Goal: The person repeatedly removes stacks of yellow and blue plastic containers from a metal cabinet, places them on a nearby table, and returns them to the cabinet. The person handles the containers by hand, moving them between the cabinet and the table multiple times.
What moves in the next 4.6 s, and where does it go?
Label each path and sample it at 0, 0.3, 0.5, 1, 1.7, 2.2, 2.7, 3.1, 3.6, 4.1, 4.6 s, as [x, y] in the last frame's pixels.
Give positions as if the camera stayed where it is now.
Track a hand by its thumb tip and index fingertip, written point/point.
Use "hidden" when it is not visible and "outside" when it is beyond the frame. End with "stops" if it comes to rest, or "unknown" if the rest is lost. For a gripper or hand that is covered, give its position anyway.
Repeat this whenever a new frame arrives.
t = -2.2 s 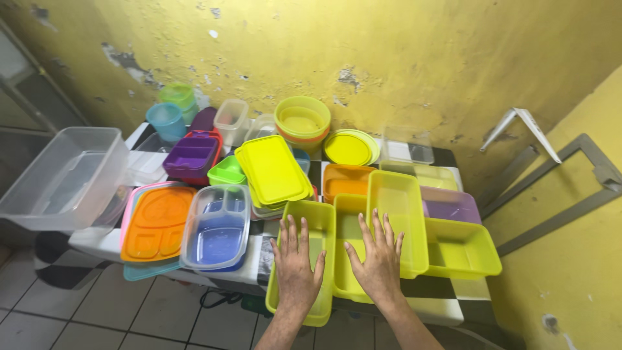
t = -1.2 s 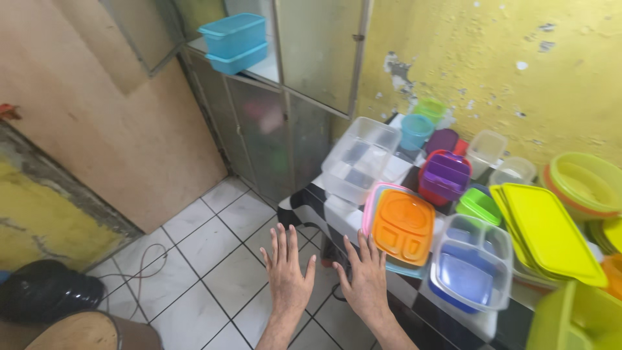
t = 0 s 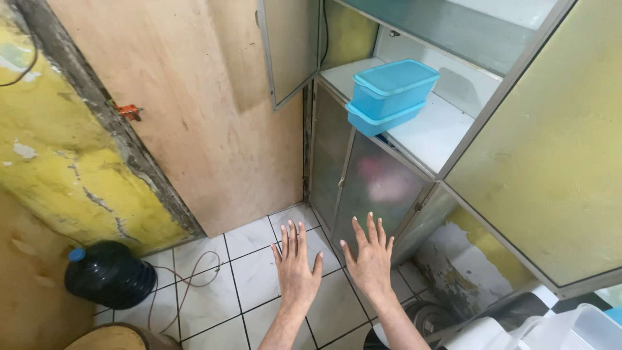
blue rectangular plastic container: [391, 99] [391, 99] [391, 99] [391, 99] [378, 97] [336, 86] [306, 102] [306, 116] [295, 125] [316, 185] [338, 247]
blue rectangular lid: [397, 77] [397, 77] [397, 77] [397, 77] [390, 77] [342, 67] [316, 86] [308, 83] [302, 85] [336, 156] [396, 231]
left hand: [320, 254]/[298, 224] [321, 205]/[302, 177] [325, 170]/[309, 142] [347, 109]/[350, 102] [360, 105]/[362, 113] [323, 92]/[344, 99] [297, 114]/[305, 117] [294, 117]/[294, 114] [290, 126]/[284, 122] [303, 191]/[291, 180] [319, 259]/[311, 235]
right hand: [343, 243]/[356, 219] [351, 205]/[366, 182] [347, 159]/[363, 136] [351, 92]/[365, 78] [359, 83]/[363, 71] [326, 103]/[323, 87] [299, 119]/[307, 104] [293, 125]/[302, 111] [299, 120]/[305, 115] [360, 188]/[356, 192] [451, 282]/[429, 279]

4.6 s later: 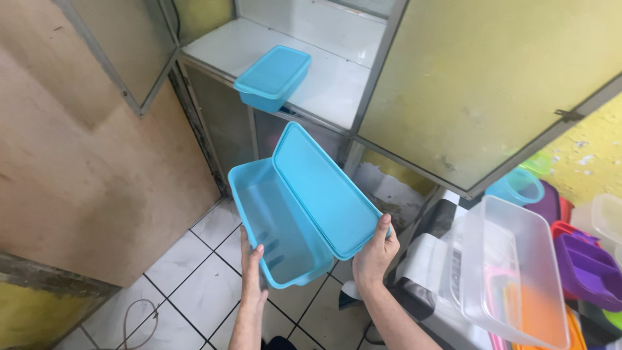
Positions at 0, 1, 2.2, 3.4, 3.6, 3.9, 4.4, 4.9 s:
blue rectangular plastic container: [278, 226] [330, 302] outside [550, 345] outside [569, 347] stops
blue rectangular lid: [328, 190] [407, 303] outside outside outside outside outside hidden
left hand: [262, 246]/[245, 223] [302, 326]/[295, 278] outside [527, 348]/[506, 321] outside/[511, 323] outside outside/[417, 320] [292, 324]/[258, 300]
right hand: [389, 219]/[369, 223] outside/[470, 341] outside outside outside outside outside/[513, 327] [329, 320]/[342, 286]

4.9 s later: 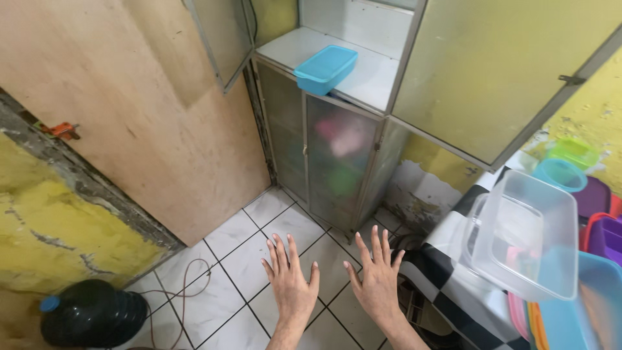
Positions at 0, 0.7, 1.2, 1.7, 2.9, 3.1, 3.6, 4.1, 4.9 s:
shallow blue plastic container: [327, 77] [327, 77] [327, 77] [327, 77] [314, 76] [316, 71] [300, 85] [288, 115] [294, 148]
blue rectangular lid: [327, 63] [327, 63] [327, 63] [327, 63] [325, 50] [334, 55] [350, 75] [347, 114] [353, 166]
left hand: [314, 263]/[288, 237] [276, 206]/[253, 185] [282, 136]/[266, 115] [292, 95]/[305, 105] [306, 82]/[307, 77] [301, 89]/[300, 79] [284, 110]/[284, 102] [276, 144]/[273, 135] [277, 177]/[278, 166]
right hand: [346, 263]/[359, 235] [299, 195]/[305, 168] [296, 101]/[300, 79] [289, 79]/[305, 66] [324, 62]/[328, 71] [343, 68]/[336, 82] [375, 93]/[374, 97] [360, 140]/[362, 134] [373, 196]/[374, 193]

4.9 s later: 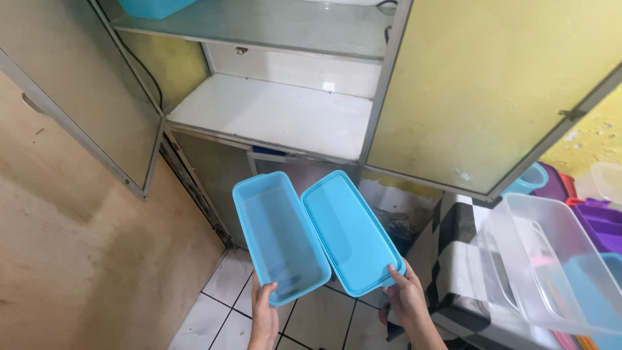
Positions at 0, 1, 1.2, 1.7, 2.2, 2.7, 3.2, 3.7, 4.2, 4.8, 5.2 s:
shallow blue plastic container: [281, 238] outside outside outside outside outside outside outside outside outside hidden
blue rectangular lid: [353, 232] outside outside outside outside outside outside outside outside hidden hidden
left hand: [274, 284]/[264, 260] outside outside outside outside outside/[605, 318] outside outside outside outside [313, 337]/[280, 313]
right hand: [391, 263]/[385, 254] outside outside outside outside outside outside outside outside outside/[460, 345] [350, 330]/[353, 296]

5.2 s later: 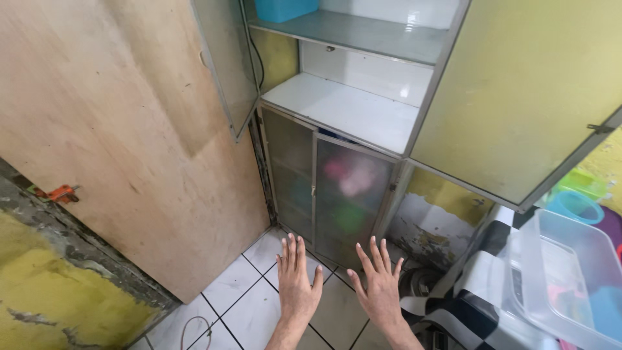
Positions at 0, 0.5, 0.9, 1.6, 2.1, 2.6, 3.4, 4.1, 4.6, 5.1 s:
tall blue plastic container: hidden hidden outside outside outside outside outside [258, 10] [266, 104] [312, 152]
blue rectangular lid: hidden hidden hidden outside outside outside outside outside [281, 62] [324, 119]
tall blue lidded container: [285, 10] [285, 10] [285, 10] [285, 10] [284, 10] [289, 16] [290, 27] [265, 61] [268, 139] [309, 182]
left hand: [318, 268]/[298, 238] [294, 196]/[278, 171] [287, 121]/[273, 98] outside outside outside/[271, 3] outside [236, 30]/[259, 31] [249, 119]/[266, 115] [292, 162]/[306, 161]
right hand: [349, 271]/[359, 245] [304, 198]/[312, 175] [291, 128]/[295, 104] [293, 6]/[298, 0] outside outside outside/[314, 4] [300, 34]/[299, 37] [308, 129]/[310, 120] [343, 178]/[348, 167]

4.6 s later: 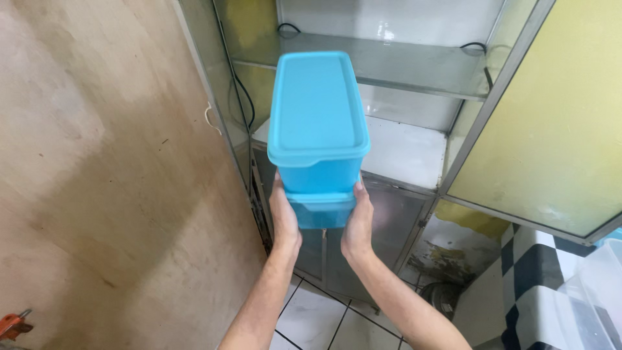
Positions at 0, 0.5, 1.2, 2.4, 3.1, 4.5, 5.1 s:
tall blue plastic container: [319, 167] [365, 209] [399, 147] [411, 137] [364, 197] [303, 267] [331, 285]
blue rectangular lid: [317, 105] [364, 161] [399, 115] [408, 104] [361, 161] [311, 233] [339, 244]
tall blue lidded container: [322, 210] [365, 245] [395, 182] [401, 156] stops
left hand: [275, 177]/[290, 165] [325, 214]/[336, 206] [361, 156]/[365, 152] [379, 122]/[373, 115] [323, 191]/[326, 183] [290, 260]/[283, 246] [321, 287]/[304, 262]
right hand: [361, 184]/[351, 167] [396, 228]/[392, 209] [420, 171]/[411, 168] [432, 124]/[431, 116] [397, 201]/[390, 180] [312, 275]/[319, 261] [365, 281]/[360, 279]

